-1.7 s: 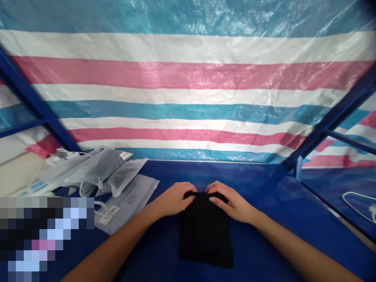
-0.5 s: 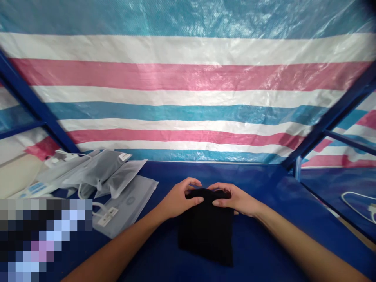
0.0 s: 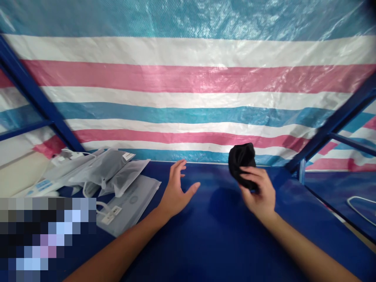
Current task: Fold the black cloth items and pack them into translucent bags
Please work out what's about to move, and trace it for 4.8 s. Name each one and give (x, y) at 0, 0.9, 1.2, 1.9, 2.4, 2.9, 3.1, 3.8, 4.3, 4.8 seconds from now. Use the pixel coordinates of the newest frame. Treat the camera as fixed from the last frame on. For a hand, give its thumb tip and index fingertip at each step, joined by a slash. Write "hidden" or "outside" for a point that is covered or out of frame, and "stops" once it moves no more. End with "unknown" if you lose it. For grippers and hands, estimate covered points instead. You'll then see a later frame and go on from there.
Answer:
black cloth: (243, 164) (211, 183) (207, 185) (205, 184) (207, 182) (205, 180) (207, 181) (207, 181) (208, 183) (209, 184)
left hand: (197, 185)/(188, 163) (203, 195)/(208, 190) (204, 197)/(207, 194) (203, 187)/(207, 188) (206, 199)/(212, 190) (201, 192)/(207, 184) (201, 193)/(208, 184) (199, 190)/(205, 181) (200, 193)/(205, 179) (200, 192)/(209, 179)
right hand: (237, 183)/(238, 177) (218, 197)/(216, 194) (217, 200)/(214, 196) (216, 197)/(210, 193) (214, 199)/(210, 188) (216, 193)/(207, 183) (217, 192)/(208, 182) (216, 191)/(212, 180) (217, 188)/(215, 182) (219, 183)/(214, 179)

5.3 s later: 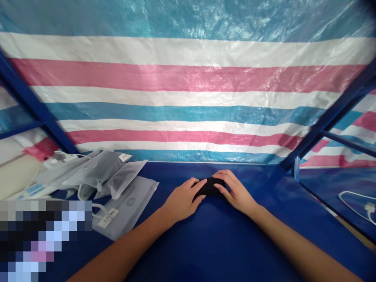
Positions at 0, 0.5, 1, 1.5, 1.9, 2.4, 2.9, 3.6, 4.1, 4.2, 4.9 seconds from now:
black cloth: (209, 186) (208, 191) (209, 192) (202, 184) (209, 186) (209, 181) (211, 187) (218, 170) (205, 185) (209, 179) (206, 182)
translucent zip bag with label: (129, 206) (129, 206) (129, 206) (129, 206) (129, 206) (129, 206) (126, 205) (183, 187) (187, 188) (190, 184) (183, 182)
left hand: (203, 196)/(208, 181) (205, 197)/(207, 186) (204, 196)/(206, 185) (196, 191)/(199, 183) (206, 203)/(215, 199) (211, 213)/(216, 194) (152, 202)/(147, 187) (192, 195)/(200, 186) (197, 199)/(200, 199) (194, 194)/(198, 193) (202, 196)/(204, 196)
right hand: (217, 187)/(212, 180) (213, 189)/(211, 188) (214, 188)/(211, 187) (214, 195)/(209, 181) (212, 205)/(206, 178) (213, 196)/(205, 183) (217, 182)/(211, 183) (215, 184)/(210, 177) (212, 196)/(207, 197) (215, 190)/(210, 191) (210, 193)/(206, 193)

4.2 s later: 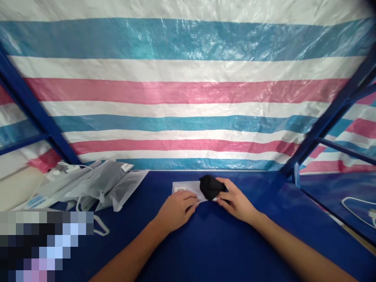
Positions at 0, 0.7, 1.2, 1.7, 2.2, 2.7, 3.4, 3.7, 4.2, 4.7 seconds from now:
black cloth: (211, 187) (208, 191) (211, 188) (221, 174) (220, 176) (218, 179) (218, 179) (223, 171) (222, 182) (207, 195)
translucent zip bag with label: (193, 193) (186, 191) (188, 189) (201, 182) (202, 182) (199, 184) (199, 183) (204, 182) (198, 182) (198, 186)
left hand: (196, 204)/(201, 203) (205, 206)/(207, 205) (198, 199)/(201, 199) (184, 188)/(186, 189) (187, 193)/(192, 192) (188, 195)/(191, 195) (178, 196)/(191, 192) (179, 190)/(188, 188) (191, 194)/(192, 195) (198, 207)/(202, 210)
right hand: (218, 199)/(213, 200) (213, 202)/(209, 202) (217, 199)/(213, 201) (224, 188)/(220, 188) (222, 190)/(218, 190) (222, 192)/(216, 192) (222, 192)/(216, 192) (224, 186)/(220, 184) (221, 196)/(216, 191) (212, 206)/(208, 205)

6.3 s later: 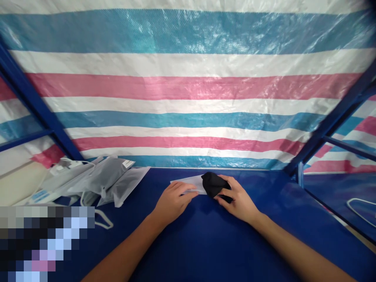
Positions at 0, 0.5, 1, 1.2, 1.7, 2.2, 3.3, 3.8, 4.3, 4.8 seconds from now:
black cloth: (214, 185) (214, 186) (214, 186) (212, 189) (209, 194) (210, 191) (209, 207) (209, 221) (214, 204) (213, 197)
translucent zip bag with label: (192, 185) (194, 186) (193, 186) (193, 187) (193, 189) (193, 188) (192, 174) (196, 176) (199, 173) (196, 179)
left hand: (191, 195)/(199, 194) (193, 195)/(196, 197) (193, 200)/(203, 199) (194, 206)/(205, 203) (195, 208)/(205, 207) (196, 206)/(204, 207) (180, 189)/(190, 178) (184, 192)/(194, 185) (188, 196)/(203, 182) (201, 210)/(213, 190)
right hand: (218, 197)/(215, 196) (218, 197)/(214, 197) (218, 197)/(215, 197) (217, 200)/(213, 200) (215, 204)/(211, 203) (215, 202)/(210, 202) (214, 228)/(211, 218) (218, 216)/(213, 221) (217, 196)/(215, 204) (216, 196)/(211, 190)

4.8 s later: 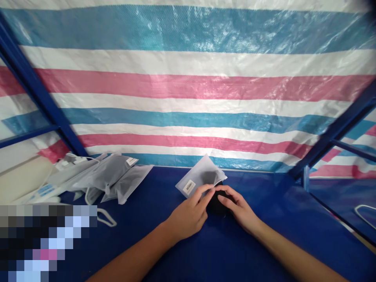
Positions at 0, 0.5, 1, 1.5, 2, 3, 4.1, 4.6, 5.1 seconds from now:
black cloth: (216, 197) (213, 211) (221, 200) (213, 198) (209, 192) (200, 196) (200, 199) (200, 191) (212, 184)
translucent zip bag with label: (200, 179) (201, 188) (202, 191) (204, 195) (201, 195) (196, 194) (201, 196) (201, 187) (213, 184)
left hand: (204, 210)/(218, 190) (194, 185)/(187, 169) (198, 187)/(193, 176) (201, 192)/(202, 186) unknown
right hand: (220, 196)/(214, 190) (220, 211)/(212, 208) (228, 195)/(221, 194) (221, 202)/(214, 200) (222, 196)/(216, 190) (215, 207)/(214, 196) (210, 218)/(212, 223) (224, 200)/(220, 199) (231, 193)/(222, 192)

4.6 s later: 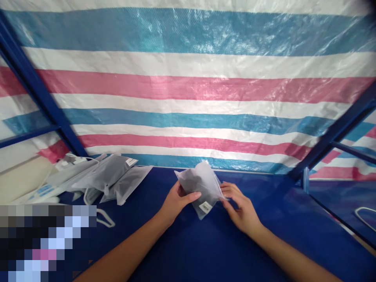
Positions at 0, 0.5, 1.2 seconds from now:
black cloth: (199, 193) (211, 185) (219, 193)
translucent zip bag with label: (200, 189) (212, 185) (213, 189)
left hand: (201, 193)/(195, 179) (198, 195)/(196, 179) (202, 203)/(207, 204)
right hand: (223, 202)/(219, 201) (230, 194)/(221, 193) (219, 211)/(210, 202)

